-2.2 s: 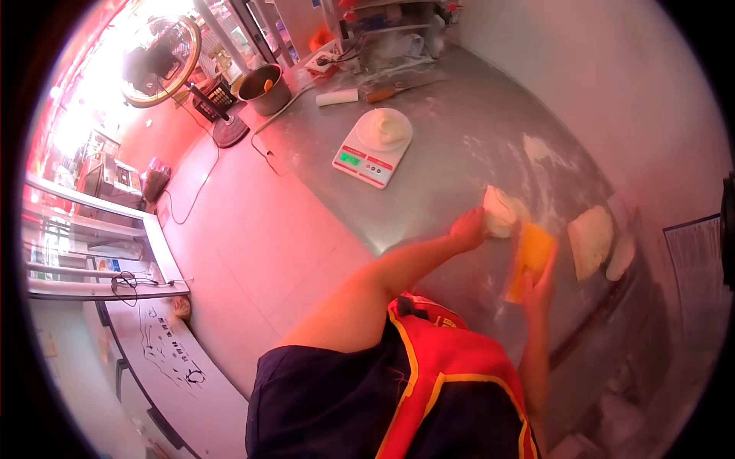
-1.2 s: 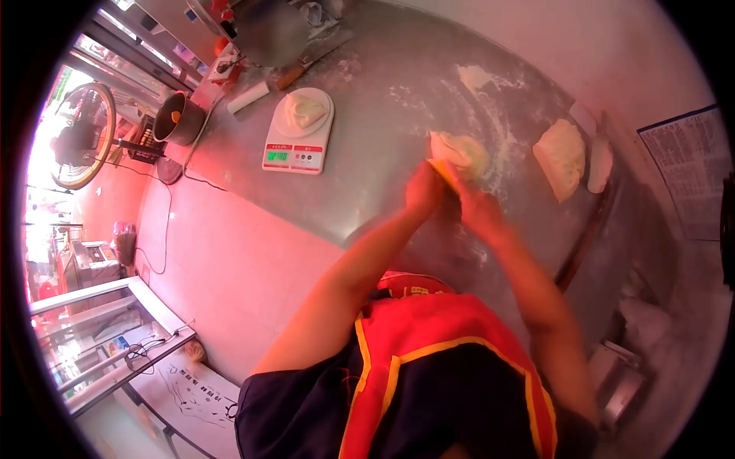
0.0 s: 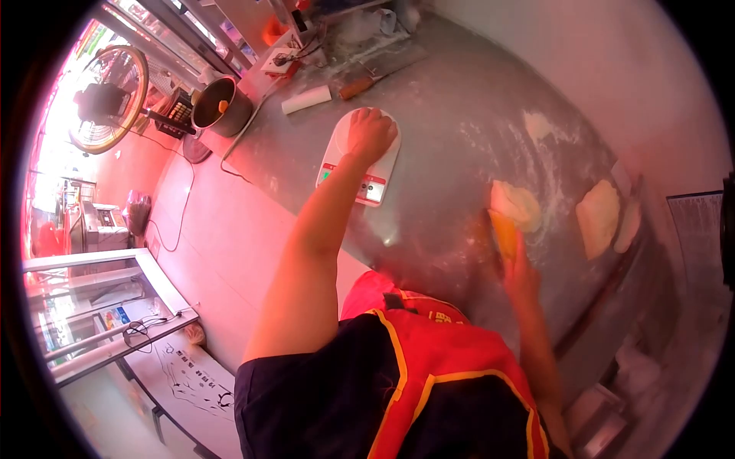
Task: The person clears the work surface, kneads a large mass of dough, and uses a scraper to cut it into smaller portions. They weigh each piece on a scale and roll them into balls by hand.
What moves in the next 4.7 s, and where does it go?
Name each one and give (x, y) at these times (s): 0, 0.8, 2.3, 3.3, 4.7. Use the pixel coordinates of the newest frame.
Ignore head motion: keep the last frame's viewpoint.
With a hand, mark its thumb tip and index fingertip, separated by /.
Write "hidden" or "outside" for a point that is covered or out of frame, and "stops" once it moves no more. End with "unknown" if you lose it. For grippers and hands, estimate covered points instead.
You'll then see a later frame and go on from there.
orange dough scraper: (503, 233) (559, 276) (574, 250) (534, 187) (470, 197)
left hand: (393, 129)/(388, 123) (427, 240)/(426, 218) (511, 200)/(510, 176) (513, 215)/(510, 192) (452, 221)/(452, 202)
right hand: (508, 261)/(519, 232) (560, 286)/(577, 266) (567, 273)/(589, 252) (530, 214)/(547, 186) (475, 221)/(487, 185)

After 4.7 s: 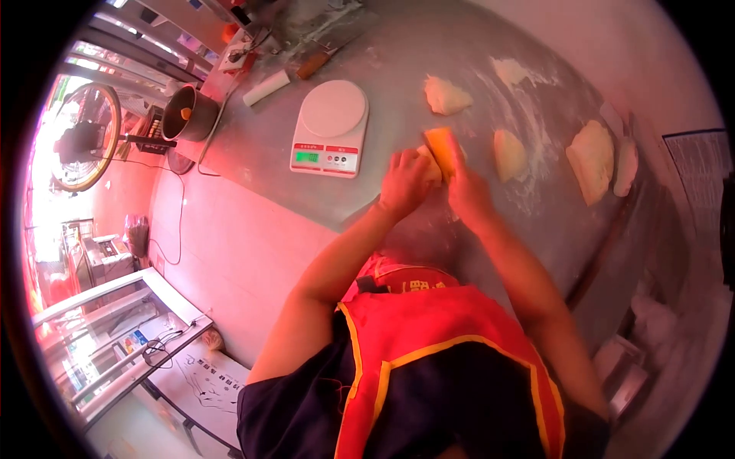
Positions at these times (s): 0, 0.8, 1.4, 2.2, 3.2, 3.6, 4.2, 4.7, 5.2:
orange dough scraper: (440, 150) (456, 166) (483, 185) (453, 185) (435, 155) (526, 184) (553, 219) (559, 217) (561, 213)
dough portion: (426, 168) (335, 105) (335, 105) (335, 105) (335, 105) (335, 105) (335, 105) (338, 90) (495, 91)
left hand: (429, 180)/(425, 160) (413, 175)/(414, 153) (437, 173)/(436, 151) (428, 167)/(426, 164) (334, 101)/(336, 92) (389, 143)/(390, 122) (380, 148)/(380, 131) (349, 94)/(332, 84) (500, 114)/(504, 92)
right hand: (451, 175)/(456, 134) (469, 174)/(477, 131) (498, 196)/(514, 151) (463, 199)/(474, 152) (444, 184)/(447, 144) (531, 203)/(562, 176) (556, 224)/(578, 201) stops

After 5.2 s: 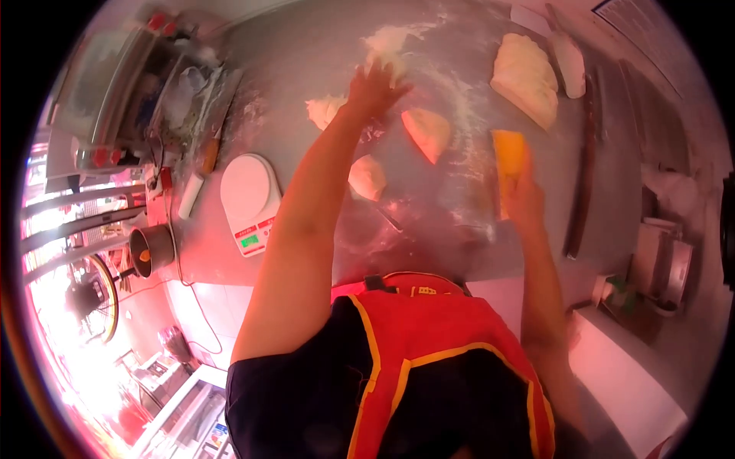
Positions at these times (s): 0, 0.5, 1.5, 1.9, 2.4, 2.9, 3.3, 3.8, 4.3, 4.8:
orange dough scraper: (509, 166) (506, 166) (506, 168) (504, 169) (329, 149) (210, 225) (207, 227) (268, 222) (340, 217) (293, 221)
dough portion: (426, 133) (440, 140) (239, 183) (234, 191) (234, 191) (224, 202) (229, 193) (229, 193) (229, 193) (224, 204)
left hand: (399, 91)/(391, 66) (441, 158)/(439, 136) (230, 188)/(222, 189) (220, 225)/(219, 222) (222, 224)/(211, 219) (229, 212)/(219, 208) (231, 212)/(227, 215) (278, 253)/(282, 251) (299, 239)/(310, 238) (237, 214)/(219, 219)
right hand: (509, 175)/(528, 145) (512, 178)/(529, 145) (513, 174)/(523, 144) (510, 176)/(521, 146) (346, 172)/(347, 117) (234, 224)/(194, 203) (231, 228)/(195, 211) (292, 223)/(252, 192) (361, 219)/(331, 177) (316, 223)/(282, 184)

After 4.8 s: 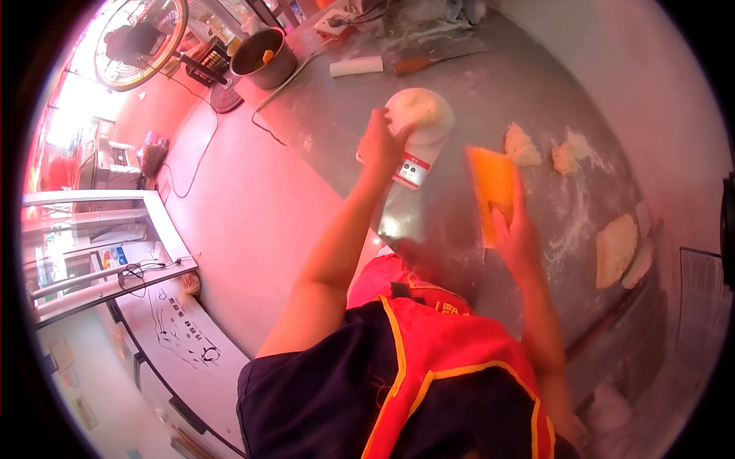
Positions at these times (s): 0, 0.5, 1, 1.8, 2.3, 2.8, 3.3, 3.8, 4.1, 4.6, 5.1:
orange dough scraper: (490, 192) (520, 200) (475, 195) (501, 226) (516, 236) (517, 235) (510, 229) (514, 230) (519, 233) (480, 218) (459, 207)
dough portion: (416, 110) (471, 164) (477, 177) (477, 177) (472, 175) (444, 126) (432, 123) (433, 122) (450, 135) (471, 189) (471, 189)
left hand: (412, 128)/(389, 112) (462, 174)/(453, 148) (457, 191)/(448, 183) (422, 120)/(424, 119) (461, 196)/(482, 177) (436, 135)/(438, 118) (458, 220)/(446, 228) (420, 136)/(409, 116) (446, 142)/(436, 132) (451, 197)/(446, 192) (443, 200)/(437, 196)
right hand: (500, 210)/(522, 168) (523, 222)/(553, 187) (489, 228)/(491, 189) (506, 247)/(530, 212) (520, 254)/(547, 223) (522, 254)/(551, 222) (516, 249)/(545, 215) (518, 249)/(548, 218) (522, 252)/(555, 224) (485, 252)/(504, 214) (470, 245)/(473, 203)

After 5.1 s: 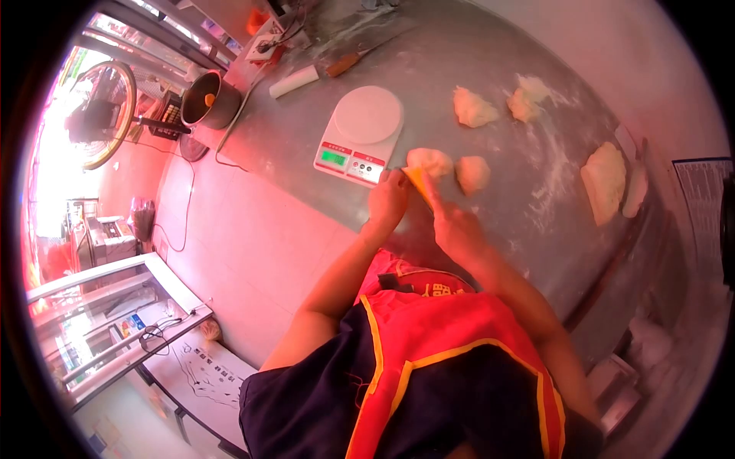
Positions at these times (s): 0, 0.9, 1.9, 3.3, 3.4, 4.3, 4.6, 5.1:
orange dough scraper: (418, 184) (526, 230) (513, 207) (519, 199) (534, 211) (602, 177) (594, 166) (591, 181)
dough portion: (430, 162) (430, 162) (430, 162) (441, 163) (449, 154) (507, 156) stops
dough portion: (472, 174) (473, 178) (366, 109) stops
left hand: (407, 182)/(401, 180) (490, 191)/(492, 166) (329, 73)/(332, 71) (440, 178)/(446, 150) (452, 167)/(453, 143) (586, 173)/(582, 163) (586, 172)/(583, 165) (375, 99)/(378, 83)
right hand: (442, 218)/(429, 176) (535, 248)/(559, 220) (524, 224)/(550, 190) (527, 220)/(551, 186) (543, 229)/(571, 200) (609, 195)/(621, 175) (598, 183)/(614, 164) (593, 186)/(608, 162)

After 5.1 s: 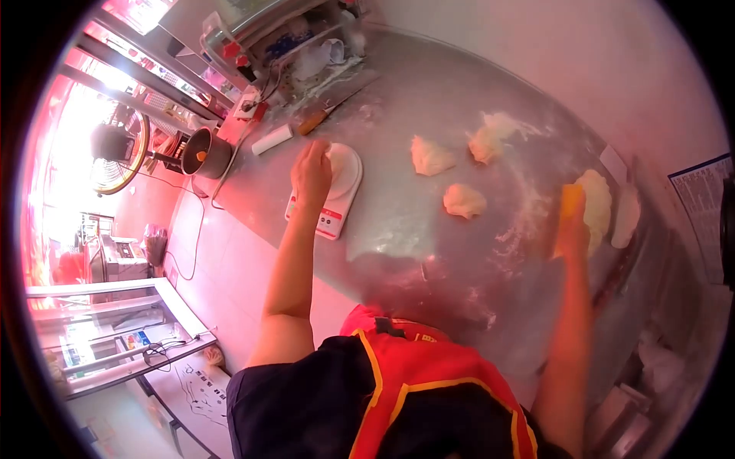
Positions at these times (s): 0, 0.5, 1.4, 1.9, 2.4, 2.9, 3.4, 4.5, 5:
orange dough scraper: (568, 216) (569, 294) (557, 325) stops
white digital kitchen scale: (330, 192) (330, 192) (326, 190) (408, 196) (588, 345) (598, 347) stops
dough portion: (432, 157) (432, 157) (432, 157) (432, 157) (432, 157) (432, 157) (440, 159) (458, 155) (471, 145)
dough portion: (464, 201) (464, 201) (464, 201) (464, 201) (473, 205) (434, 200) (426, 198) stops
dough portion: (486, 145) (486, 145) (486, 145) (486, 145) (486, 145) (486, 145) (483, 148) (508, 196) (509, 175)
dough portion: (327, 160) (329, 155) (463, 252) stops
left hand: (324, 161)/(326, 145) (328, 160)/(320, 144) (313, 198)/(307, 188) (353, 202)/(359, 197) (466, 221)/(476, 192) (432, 216)/(444, 190) (439, 172)/(446, 149) (459, 181)/(477, 160) (468, 167)/(481, 145)
right hand: (569, 221)/(583, 193) (575, 303)/(593, 295) (380, 237)/(383, 222) (410, 247)/(417, 230) (580, 357)/(580, 350) (566, 289)/(584, 285) (475, 150)/(483, 136) (489, 207)/(509, 182) (496, 181)/(512, 165)

